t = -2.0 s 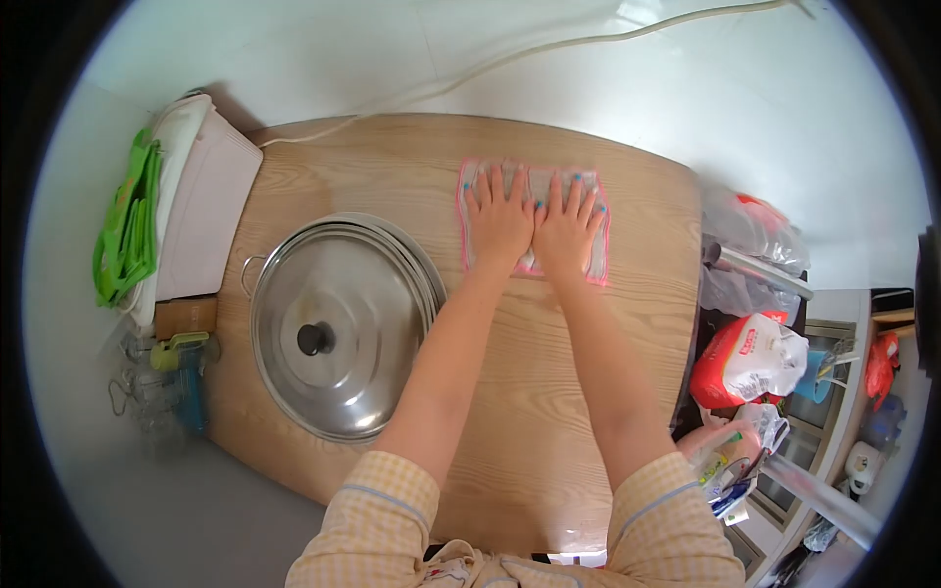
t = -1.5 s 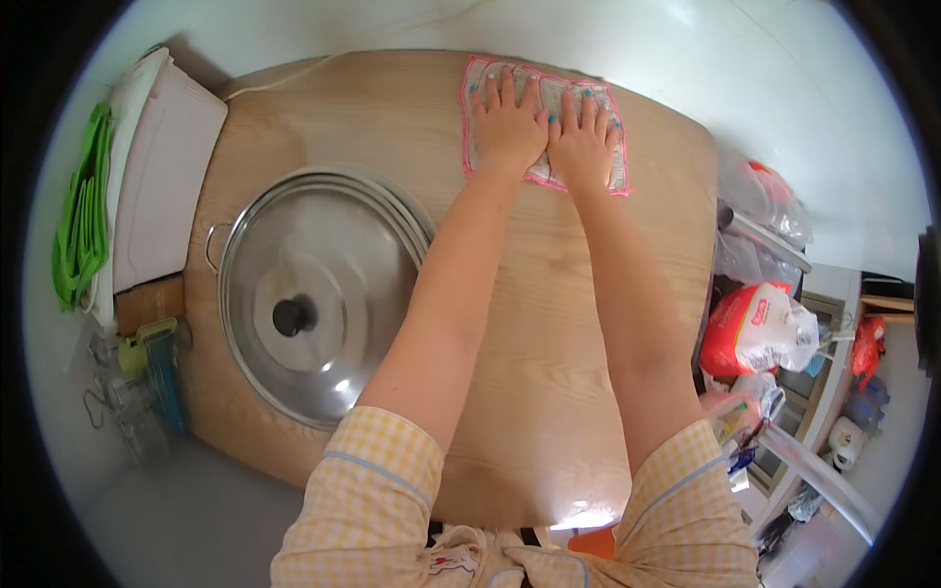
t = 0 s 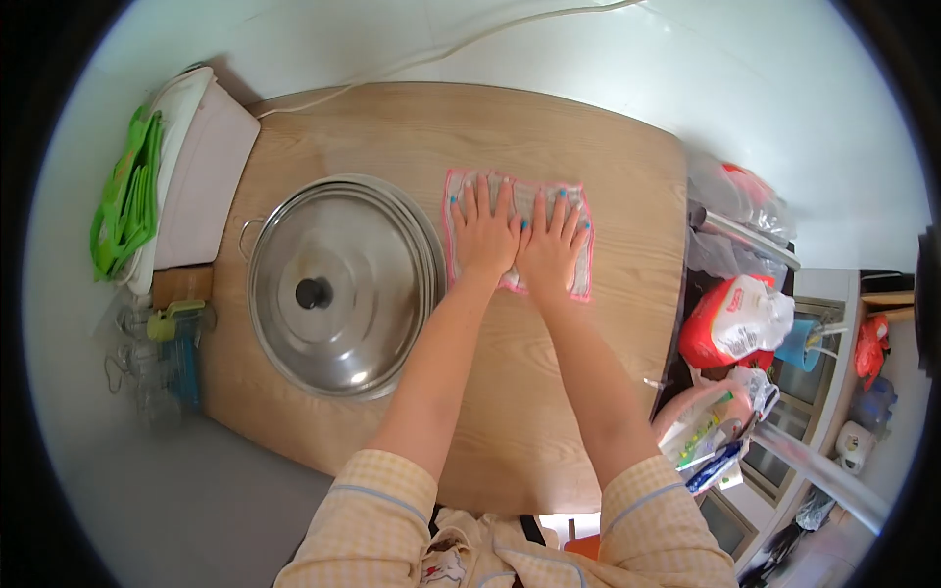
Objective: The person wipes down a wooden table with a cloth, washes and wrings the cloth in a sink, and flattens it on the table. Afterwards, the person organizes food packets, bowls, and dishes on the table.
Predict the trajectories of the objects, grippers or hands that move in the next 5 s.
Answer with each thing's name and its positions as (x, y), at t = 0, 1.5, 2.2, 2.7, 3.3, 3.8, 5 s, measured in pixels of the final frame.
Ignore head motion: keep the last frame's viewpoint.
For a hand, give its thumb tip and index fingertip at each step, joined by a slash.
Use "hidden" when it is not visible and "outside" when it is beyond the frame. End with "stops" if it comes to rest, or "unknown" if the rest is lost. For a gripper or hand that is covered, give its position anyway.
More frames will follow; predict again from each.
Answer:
pink-edged cloth: (519, 235) (506, 471) (514, 413) (526, 283) (515, 446) (523, 500) (351, 441)
left hand: (516, 218)/(505, 184) (501, 469)/(498, 447) (513, 408)/(511, 378) (528, 266)/(516, 232) (512, 442)/(504, 419) (526, 498)/(518, 483) (346, 428)/(318, 414)
right hand: (527, 227)/(543, 198) (511, 476)/(522, 455) (516, 412)/(532, 384) unknown

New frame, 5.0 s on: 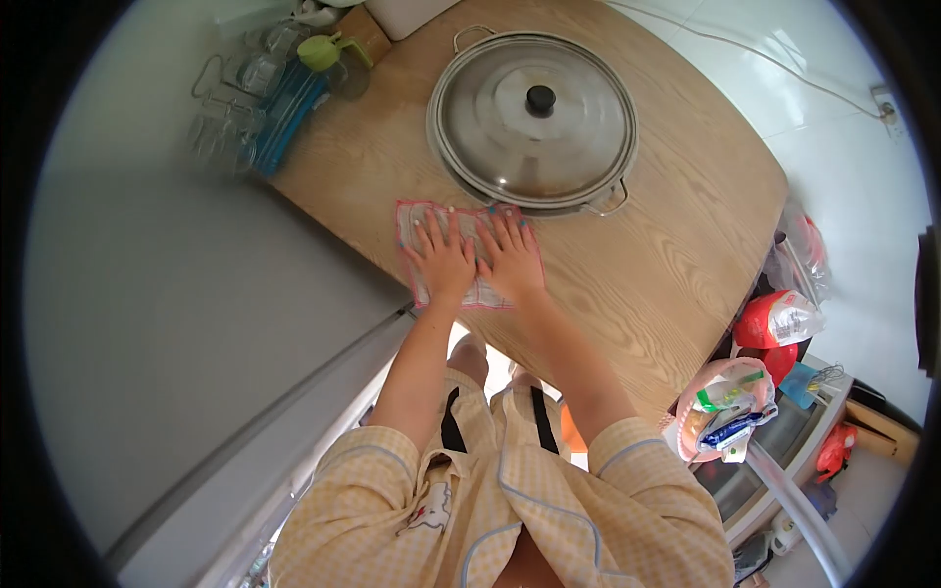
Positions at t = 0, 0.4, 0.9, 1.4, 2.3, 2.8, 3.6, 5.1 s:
pink-edged cloth: (470, 253) (542, 341) (525, 317) (425, 228) (378, 179) (461, 274) (404, 124) (445, 261)
left hand: (467, 240)/(449, 211) (546, 338)/(527, 310) (529, 311)/(510, 287) (410, 209)/(383, 199) (372, 163)/(345, 152) (470, 280)/(430, 270) (427, 95)/(425, 70) (446, 255)/(421, 230)
right hand: (482, 259)/(484, 221) (558, 362)/(558, 331) (544, 347)/(542, 313) (439, 231)/(419, 200) (391, 182)/(379, 153) (501, 323)/(494, 290) (642, 195)/(660, 175) unknown

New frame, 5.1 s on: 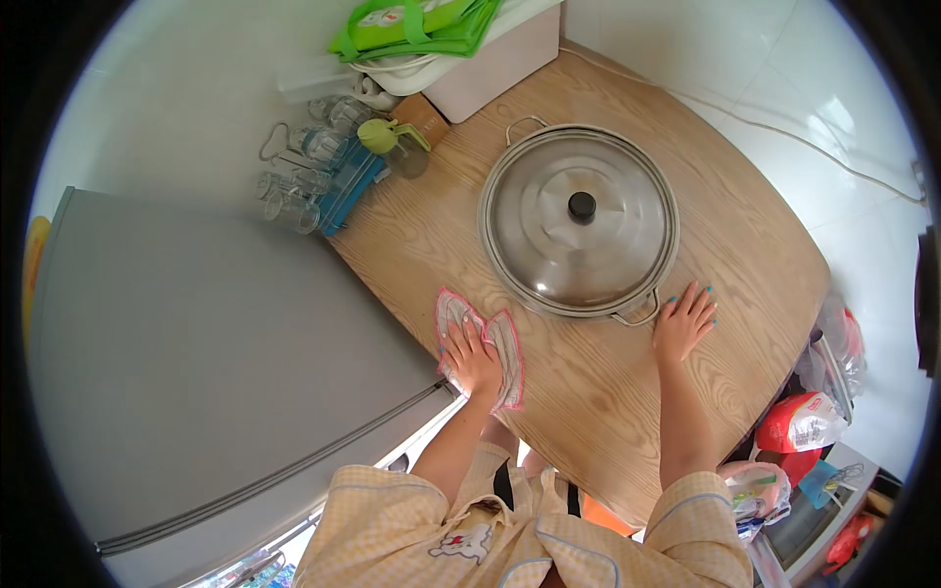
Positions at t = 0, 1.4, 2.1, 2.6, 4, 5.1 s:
pink-edged cloth: (482, 350) (592, 100) (735, 234) (689, 156) (745, 244) (651, 466)
left hand: (484, 344)/(464, 320) (615, 99)/(626, 84) (762, 272)/(777, 257) (704, 149)/(714, 133) (749, 268)/(761, 242) (642, 461)/(665, 442)

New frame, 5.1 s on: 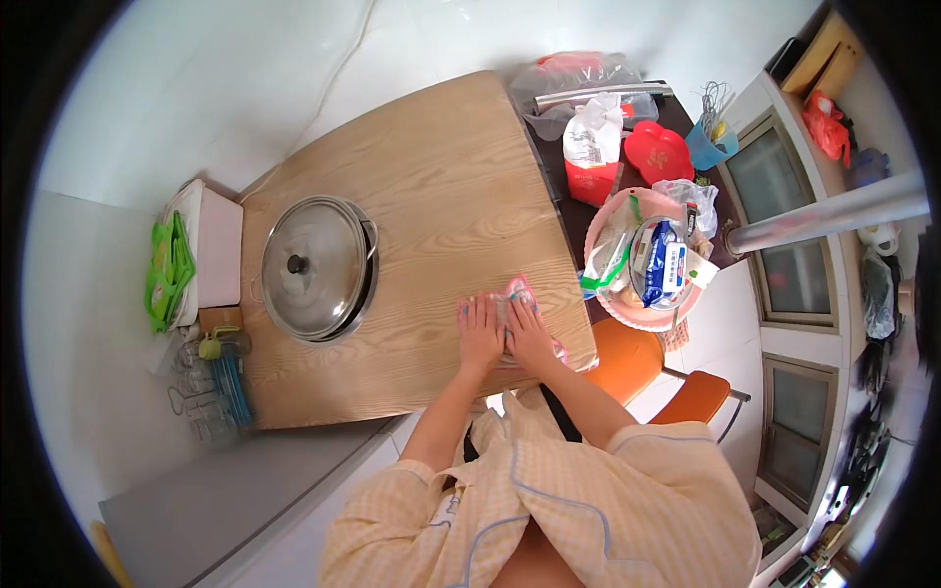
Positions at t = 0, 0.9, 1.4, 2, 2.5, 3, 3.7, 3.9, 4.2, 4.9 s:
pink-edged cloth: (509, 323) (523, 238) (540, 345) (405, 393) (436, 391) (611, 449) (695, 464) (713, 457) (678, 452) (689, 453)
left hand: (504, 329)/(492, 301) (524, 228)/(522, 204) (529, 380)/(534, 360) (403, 421)/(391, 402) (419, 409)/(417, 392) (596, 462)/(601, 446) (676, 466)/(686, 457) (683, 466)/(687, 462) (647, 460)/(645, 444) (605, 417)/(610, 412)
right hand: (511, 332)/(510, 305) (531, 239)/(539, 212) (536, 369)/(550, 343) (410, 412)/(395, 389) (464, 413)/(451, 397) (650, 455)/(653, 447) (722, 492)/(726, 482) (727, 495)/(728, 488) (681, 497)/(684, 483) (652, 442)/(664, 424)

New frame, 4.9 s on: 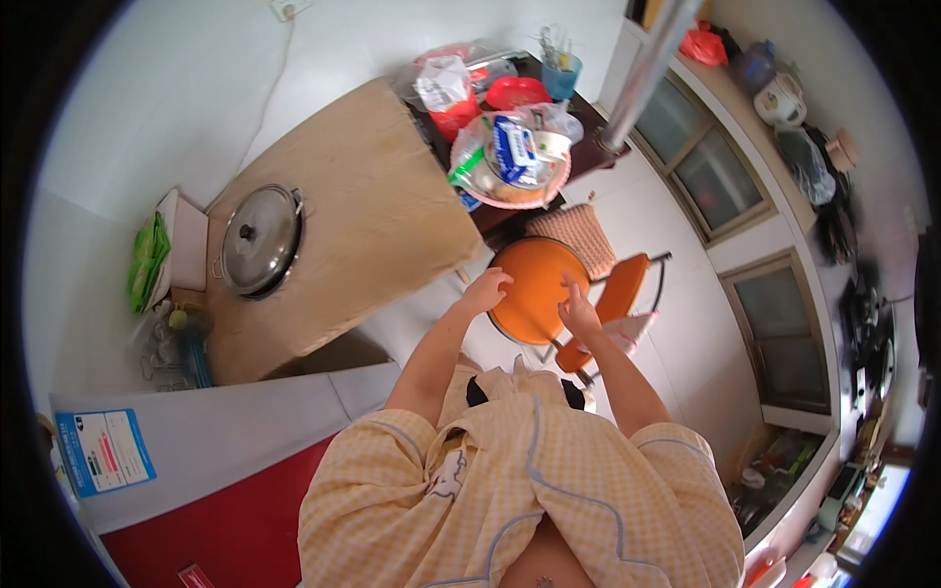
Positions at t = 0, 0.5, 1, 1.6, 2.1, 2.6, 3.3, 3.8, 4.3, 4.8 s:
red and white food bag: (447, 97) (447, 97) (447, 97) (412, 93) (314, 141) (282, 215) (282, 215) (279, 224) (263, 233) (223, 218)
left hand: (503, 291)/(508, 286) (393, 224)/(394, 223) (359, 200)/(360, 201) (352, 194)/(353, 196) (280, 157)/(268, 154) (246, 230)/(245, 225) (250, 225)/(229, 224) (244, 234)/(248, 235) (256, 245)/(235, 246) (210, 235)/(210, 242)
right hand: (562, 306)/(565, 280) (427, 209)/(429, 206) (426, 123)/(425, 114) (401, 71)/(407, 70) (310, 107)/(308, 98) (292, 171)/(289, 161) (283, 172)/(285, 168) (300, 209)/(291, 199) (276, 201)/(277, 206) (230, 184)/(231, 190)

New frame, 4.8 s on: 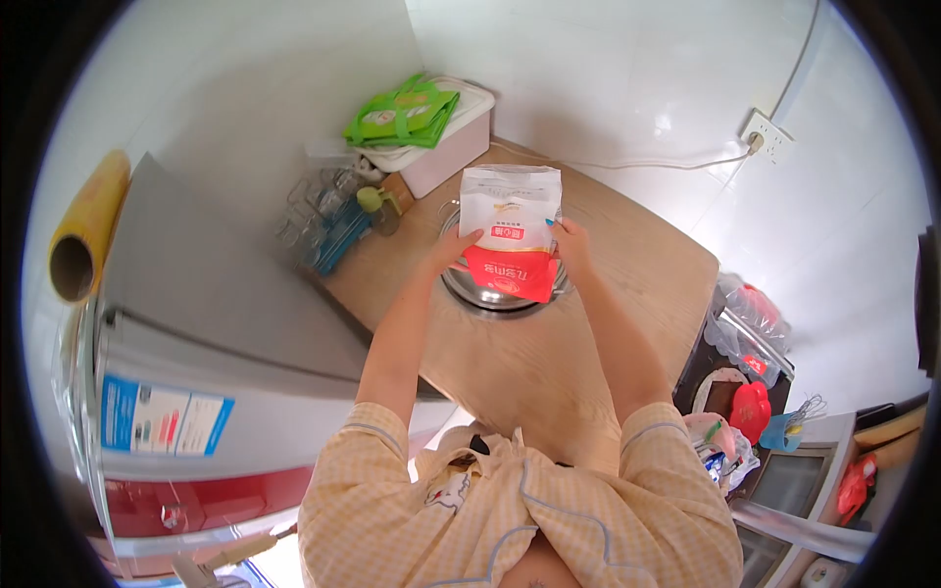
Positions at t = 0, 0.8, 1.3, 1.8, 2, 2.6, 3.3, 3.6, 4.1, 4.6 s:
red and white food bag: (509, 232) (518, 122) (514, 130) stops
pink basket filled with packets: (712, 448) (712, 448) (712, 448) (712, 448) (712, 448) (712, 448) (694, 470) (701, 473) (729, 442) (672, 350)
left hand: (483, 237)/(474, 227) (500, 128)/(486, 118) (498, 136)/(489, 138) (515, 147)/(516, 150) (532, 168)/(533, 170) (647, 432)/(644, 433) (641, 462)/(643, 455) (650, 461)/(656, 450) (679, 430)/(681, 421) (615, 354)/(613, 345)
right hand: (551, 223)/(544, 226) (518, 141)/(539, 129) (515, 148)/(530, 140) (557, 240)/(559, 227) (586, 279)/(589, 267) (646, 467)/(653, 455) (673, 509)/(677, 506) (674, 510)/(678, 507) (711, 493)/(718, 486) (682, 403)/(686, 394)

